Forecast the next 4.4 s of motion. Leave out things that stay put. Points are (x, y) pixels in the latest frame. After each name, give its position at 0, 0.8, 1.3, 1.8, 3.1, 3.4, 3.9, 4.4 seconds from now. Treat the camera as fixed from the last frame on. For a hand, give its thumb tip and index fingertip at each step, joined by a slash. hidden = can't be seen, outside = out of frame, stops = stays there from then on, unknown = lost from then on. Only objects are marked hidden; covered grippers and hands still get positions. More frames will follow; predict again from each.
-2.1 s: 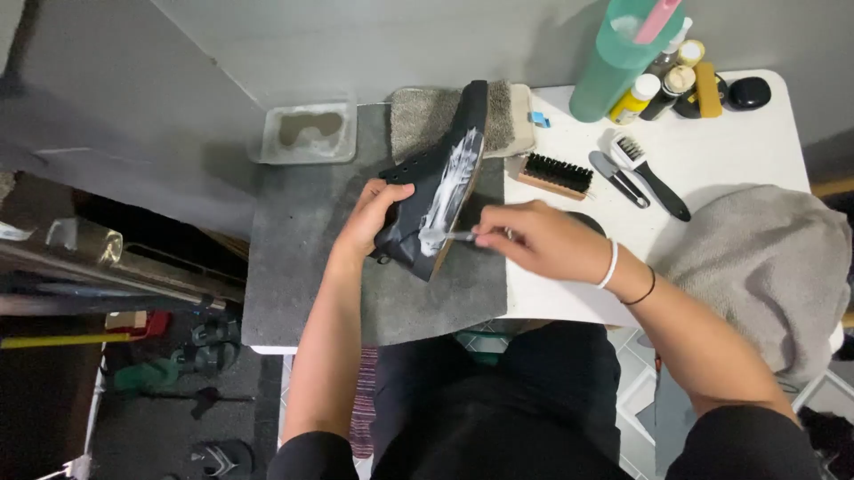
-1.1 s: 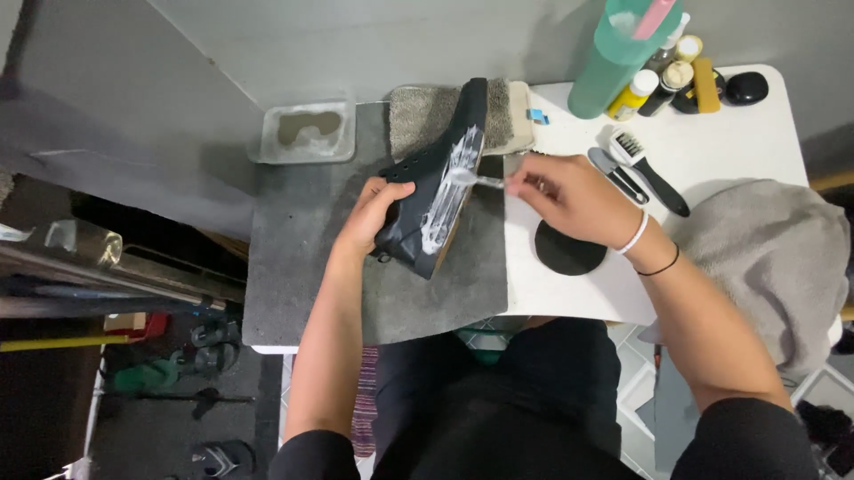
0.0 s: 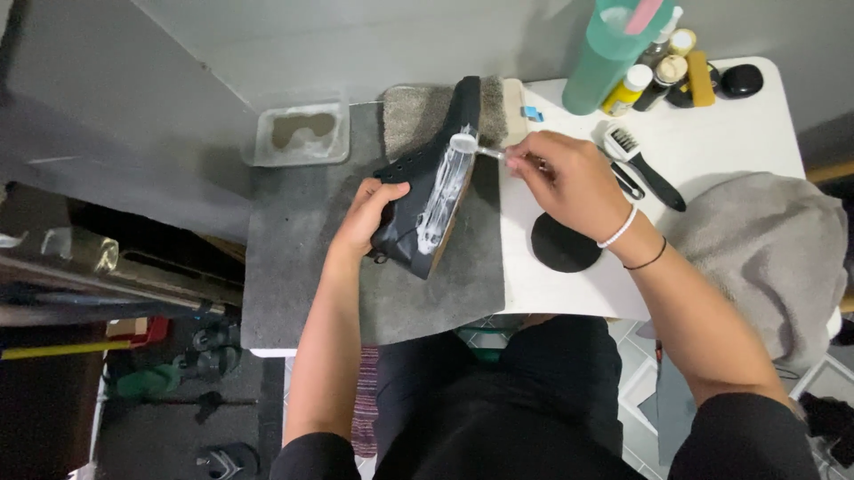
clear toothbrush: (499, 155) (507, 148) (492, 165) (501, 153) (472, 217) (472, 218) (495, 158) (495, 158)
right hand: (514, 162)/(514, 167) (521, 157)/(519, 160) (512, 174)/(508, 181) (515, 160)/(517, 167) (484, 223)/(485, 230) (485, 225)/(486, 231) (515, 169)/(516, 175) (511, 172)/(512, 173)

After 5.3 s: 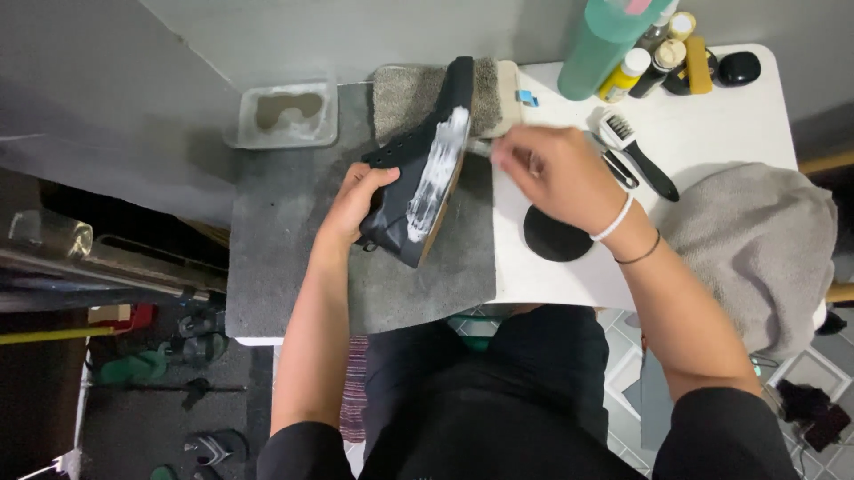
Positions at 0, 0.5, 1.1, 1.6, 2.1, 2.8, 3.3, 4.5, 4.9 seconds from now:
clear toothbrush: (486, 149) (498, 131) (451, 214) (476, 173) (457, 225) (469, 195) (481, 171) (487, 150) (487, 146)
right hand: (499, 155)/(499, 161) (512, 143)/(508, 147) (471, 219)/(471, 226) (493, 186)/(493, 189) (478, 230)/(478, 236) (485, 202)/(487, 208) (493, 178)/(497, 184) (501, 158)/(503, 164) (500, 153)/(502, 153)

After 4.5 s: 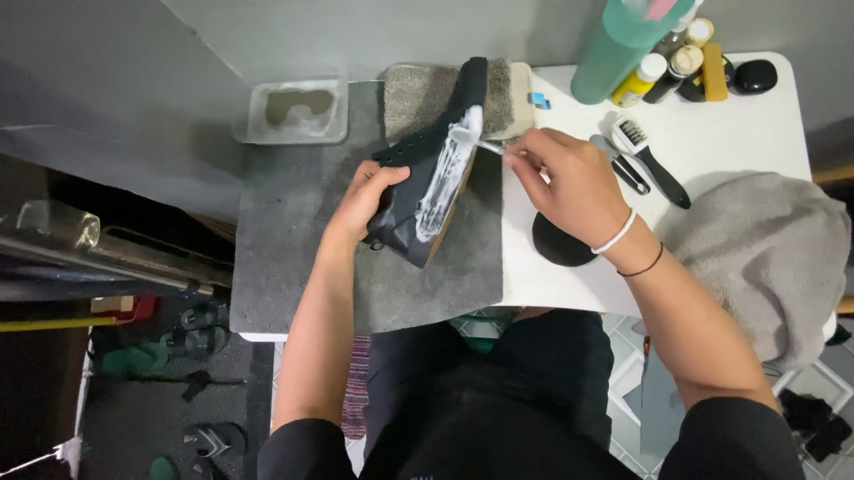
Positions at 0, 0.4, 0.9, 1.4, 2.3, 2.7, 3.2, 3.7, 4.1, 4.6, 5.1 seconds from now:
clear toothbrush: (498, 149) (498, 145) (504, 135) (502, 137) (505, 144) (485, 176) (484, 177) (480, 186) (476, 201) (473, 202) (480, 183)
right hand: (512, 158)/(514, 163) (512, 152)/(514, 152) (520, 141)/(519, 147) (520, 148)/(519, 154) (519, 153)/(519, 160) (502, 186)/(504, 190) (500, 188)/(499, 191) (496, 196)/(496, 201) (492, 208)/(496, 215) (488, 204)/(491, 212) (492, 192)/(494, 196)

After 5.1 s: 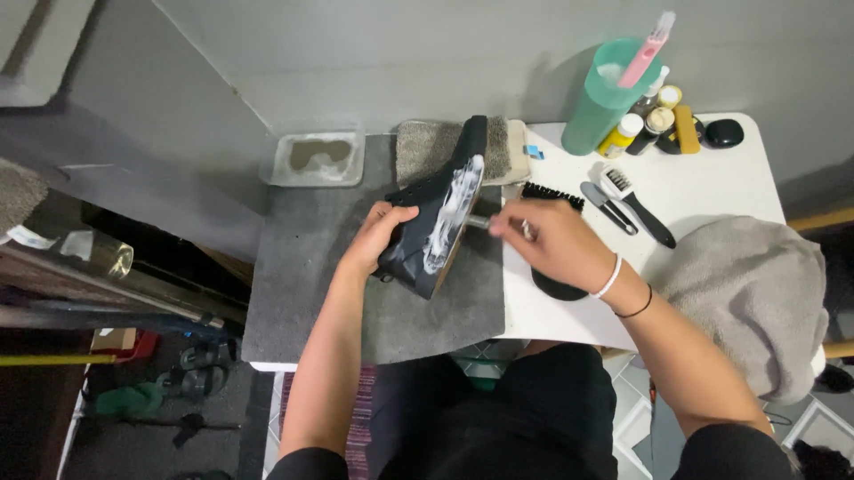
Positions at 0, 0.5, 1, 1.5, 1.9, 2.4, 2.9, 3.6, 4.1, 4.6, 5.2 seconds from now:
clear toothbrush: (484, 223) (492, 219) (489, 220) (471, 257) (476, 242) (480, 243) (487, 217) (489, 212) (488, 213) (495, 191) (502, 176)
right hand: (495, 231)/(496, 234) (503, 224)/(507, 230) (499, 236)/(500, 243) (485, 261)/(485, 268) (489, 243)/(488, 252) (494, 245)/(499, 250) (497, 224)/(500, 224) (503, 217)/(503, 222) (501, 221)/(505, 225) (506, 194)/(510, 200) (516, 181)/(517, 187)

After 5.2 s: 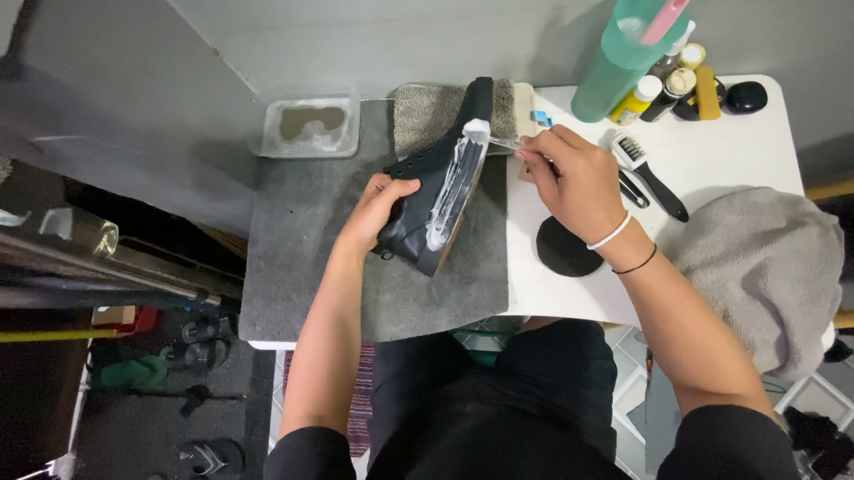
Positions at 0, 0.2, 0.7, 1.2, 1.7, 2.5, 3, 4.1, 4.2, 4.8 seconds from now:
clear toothbrush: (511, 144) (512, 142) (517, 142) (505, 174) (505, 194) (490, 217) (481, 207) (486, 195) (483, 218) (487, 207)
right hand: (525, 149)/(526, 155) (526, 147)/(528, 151) (526, 150)/(526, 143) (518, 179)/(520, 187) (517, 193)/(522, 209) (510, 221)/(505, 226) (496, 211)/(498, 215) (495, 200)/(498, 206) (499, 223)/(501, 230) (503, 212)/(509, 219)

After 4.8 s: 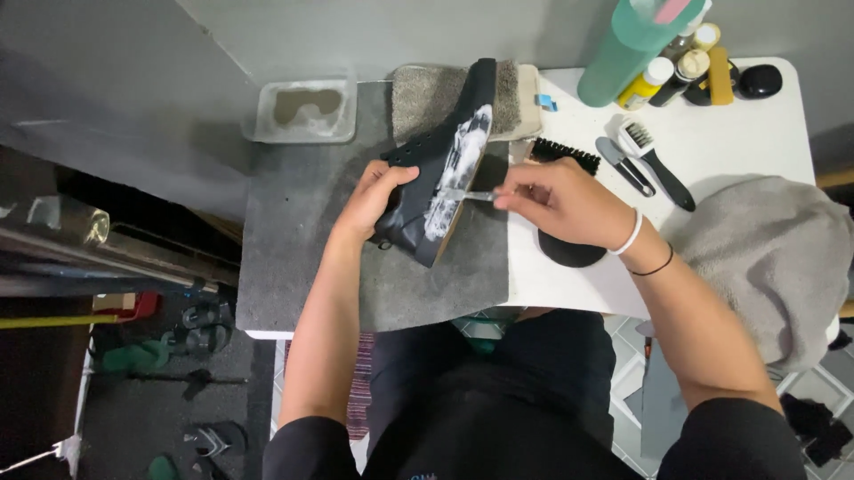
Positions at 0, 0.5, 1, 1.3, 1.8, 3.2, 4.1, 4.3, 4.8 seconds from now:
clear toothbrush: (488, 196) (495, 168) (500, 165) (508, 145) (503, 152) (512, 137) (521, 130) (516, 142) (513, 139)
right hand: (505, 202)/(511, 209) (509, 175)/(510, 178) (513, 172)/(517, 178) (524, 157)/(529, 162) (516, 156)/(519, 162) (526, 147)/(526, 148) (538, 137)/(536, 138) (530, 146)/(531, 149) (519, 147)/(523, 151)

